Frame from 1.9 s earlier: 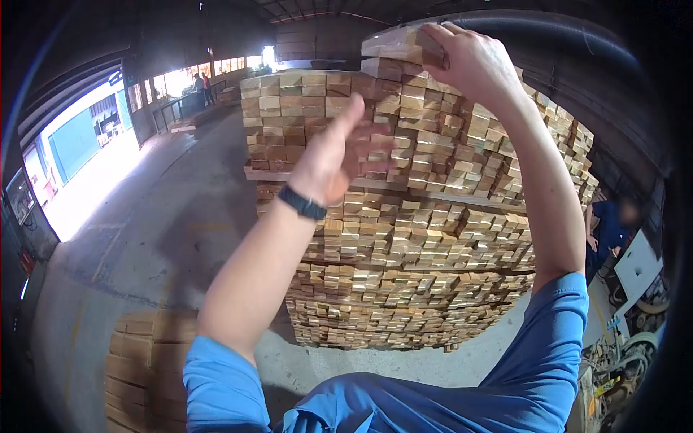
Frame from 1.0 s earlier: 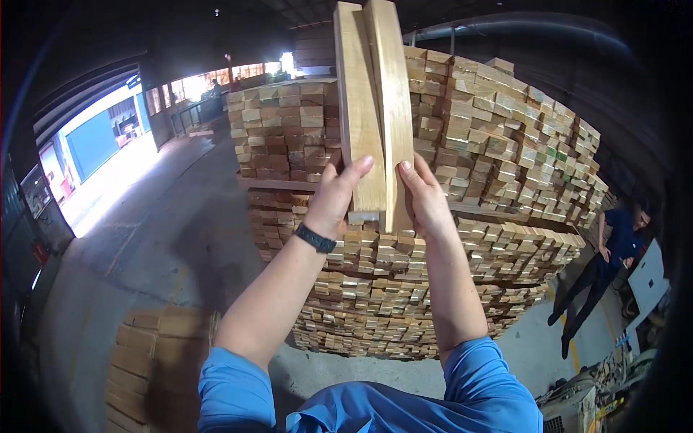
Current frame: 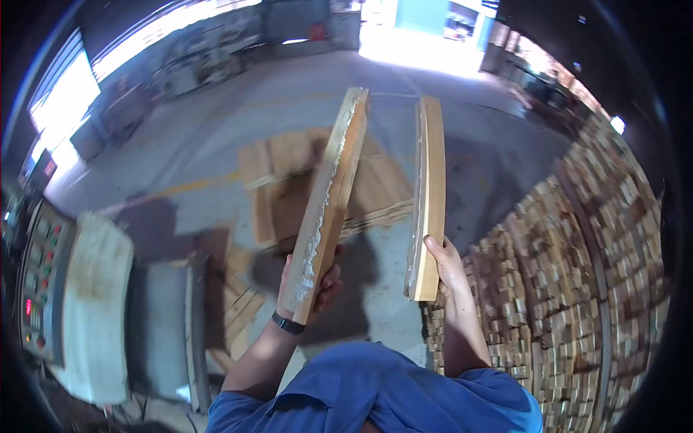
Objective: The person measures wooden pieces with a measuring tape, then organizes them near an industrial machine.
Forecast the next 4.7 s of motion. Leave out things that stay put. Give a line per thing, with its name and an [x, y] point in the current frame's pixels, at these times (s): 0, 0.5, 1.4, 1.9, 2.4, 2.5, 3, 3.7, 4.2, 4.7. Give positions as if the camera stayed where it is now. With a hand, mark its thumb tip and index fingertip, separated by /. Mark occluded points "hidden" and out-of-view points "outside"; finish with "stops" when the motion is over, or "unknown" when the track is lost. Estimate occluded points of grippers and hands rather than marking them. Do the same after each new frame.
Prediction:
wooden plank: [328, 200] [194, 285] [176, 352] [179, 352] [181, 360] [181, 365] [187, 370] [166, 347] stops
wooden plank: [429, 197] [249, 249] [185, 300] [176, 311] stops
left hand: [284, 250]/[342, 248] [181, 328]/[192, 310] [199, 359]/[195, 363] [203, 360]/[202, 363] [198, 375]/[200, 362] [198, 380]/[197, 366] [200, 400]/[205, 390] outside outside outside
right hand: [431, 238]/[424, 235] [264, 282]/[266, 276] [203, 310]/[198, 296] [194, 315]/[195, 308] [198, 314]/[206, 315] [198, 315]/[206, 313] [189, 395]/[191, 384] [215, 352]/[217, 347] [245, 419]/[241, 415] outside

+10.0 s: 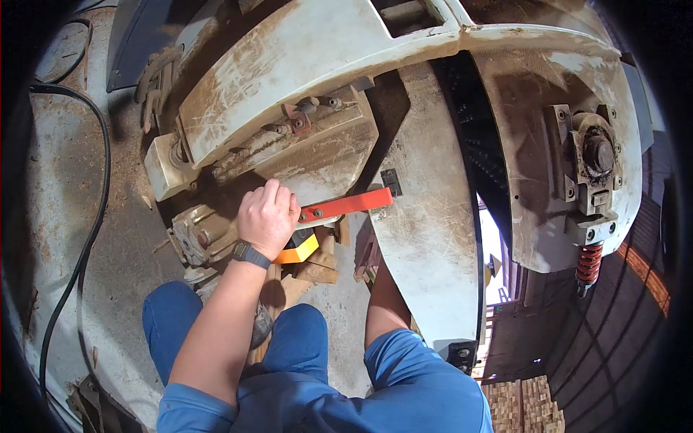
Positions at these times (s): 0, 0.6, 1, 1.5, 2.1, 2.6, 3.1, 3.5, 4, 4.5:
wooden plank: hidden hidden hidden hidden [476, 285] [476, 285] [476, 285] [476, 285] [488, 293] [469, 301]
wooden plank: hidden hidden hidden hidden [482, 275] [482, 275] [482, 275] [476, 277] [489, 295] [496, 280]
left hand: [291, 198]/[284, 202] [292, 198]/[285, 201] [291, 198]/[285, 200] [289, 197]/[284, 199] [293, 198]/[288, 200] [253, 223]/[247, 196] [479, 386]/[466, 392] [488, 347]/[471, 350] [496, 344]/[485, 344] [479, 354]/[461, 360]

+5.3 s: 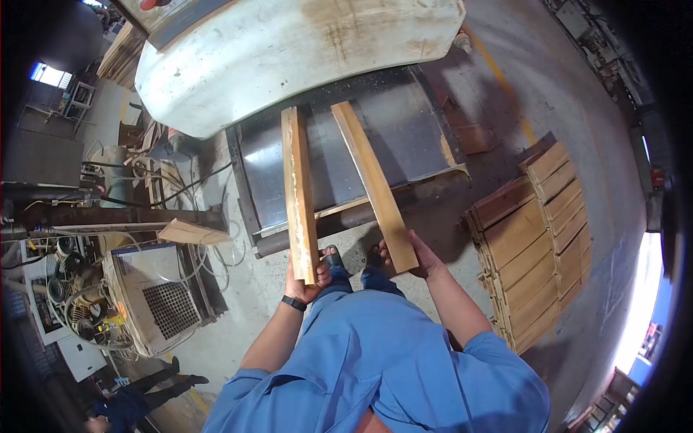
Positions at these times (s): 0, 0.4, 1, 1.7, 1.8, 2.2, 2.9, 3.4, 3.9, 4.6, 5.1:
wooden plank: [299, 193] [285, 191] [295, 181] [302, 191] [308, 183] [311, 171] [313, 134] [307, 110] [307, 103] hidden hidden
wooden plank: [375, 184] [371, 180] [364, 169] [364, 167] [360, 165] [356, 163] [333, 131] [324, 108] [327, 110] hidden hidden
left hand: [299, 249]/[323, 252] [291, 254]/[304, 251] [283, 241]/[310, 242] [305, 259]/[300, 249] [315, 254]/[306, 241] [333, 263]/[316, 226] [334, 193]/[324, 161] [325, 152]/[324, 123] [320, 132]/[319, 107] [416, 230]/[430, 203] [438, 363]/[453, 359]
right hand: [410, 231]/[386, 237] [396, 234]/[393, 224] [387, 218]/[392, 207] [389, 214]/[392, 204] [385, 212]/[388, 201] [381, 247]/[382, 210] [351, 193]/[344, 158] [335, 151]/[328, 120] [356, 176]/[358, 147] [462, 404]/[476, 404] unknown

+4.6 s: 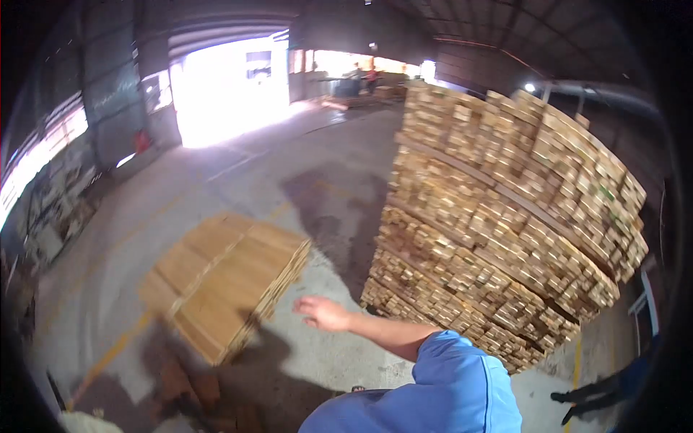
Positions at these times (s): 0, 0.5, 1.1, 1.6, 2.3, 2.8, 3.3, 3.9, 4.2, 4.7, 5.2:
wooden plank: hidden hidden hidden hidden [524, 97] [526, 97] [528, 98] [506, 85] [505, 87] [511, 102] [471, 122]
wooden plank: hidden hidden hidden hidden hidden hidden [587, 133] [589, 134] [591, 138] [580, 143] [551, 140]
bundle of wooden planks: hidden [526, 110] [521, 98] [528, 101] [549, 113] [551, 113] [558, 115] [547, 107] [548, 110] [546, 123] [515, 136]
left hand: [222, 432]/[199, 430] [317, 342]/[307, 332] [350, 263]/[348, 254] [449, 158]/[452, 152] [531, 102]/[532, 97] [529, 103]/[531, 94] [526, 103]/[537, 94] [496, 63]/[500, 86] [512, 78]/[521, 88] [503, 104]/[510, 110] [473, 136]/[479, 139]
right hand: [307, 321]/[296, 311] [511, 124]/[514, 106] [529, 101]/[529, 94] [534, 106]/[536, 92] [537, 109]/[542, 106] [538, 108]/[545, 107] [583, 146]/[582, 112] [600, 119]/[596, 126] [589, 124]/[576, 125] [590, 161]/[580, 154] [563, 190]/[552, 178]

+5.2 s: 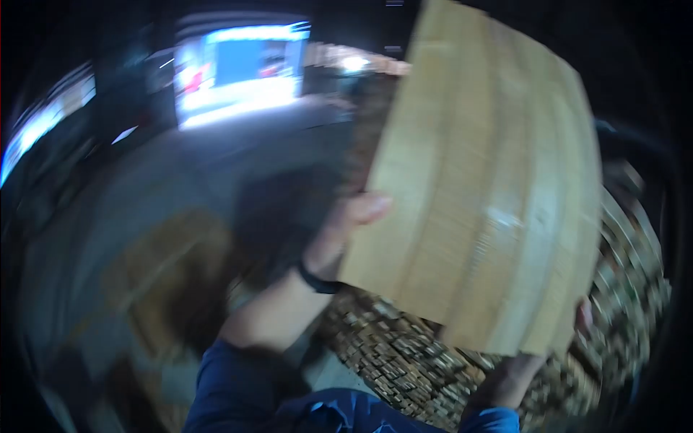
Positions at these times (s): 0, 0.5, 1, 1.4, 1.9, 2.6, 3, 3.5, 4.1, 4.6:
wooden plank: [412, 152] [122, 346] hidden outside outside hidden hidden hidden hidden hidden
wooden plank: [581, 216] [167, 289] [73, 382] [89, 410] [92, 411] hidden hidden hidden outside hidden
bundle of wooden planks: [504, 195] [143, 331] [95, 418] outside stops
left hand: [378, 195]/[406, 198] [133, 401]/[117, 357] unknown
right hand: [570, 301]/[559, 272] [273, 323]/[259, 297] [94, 370]/[93, 377] [97, 400]/[96, 404] [104, 406]/[102, 396] outside outside outside outside unknown

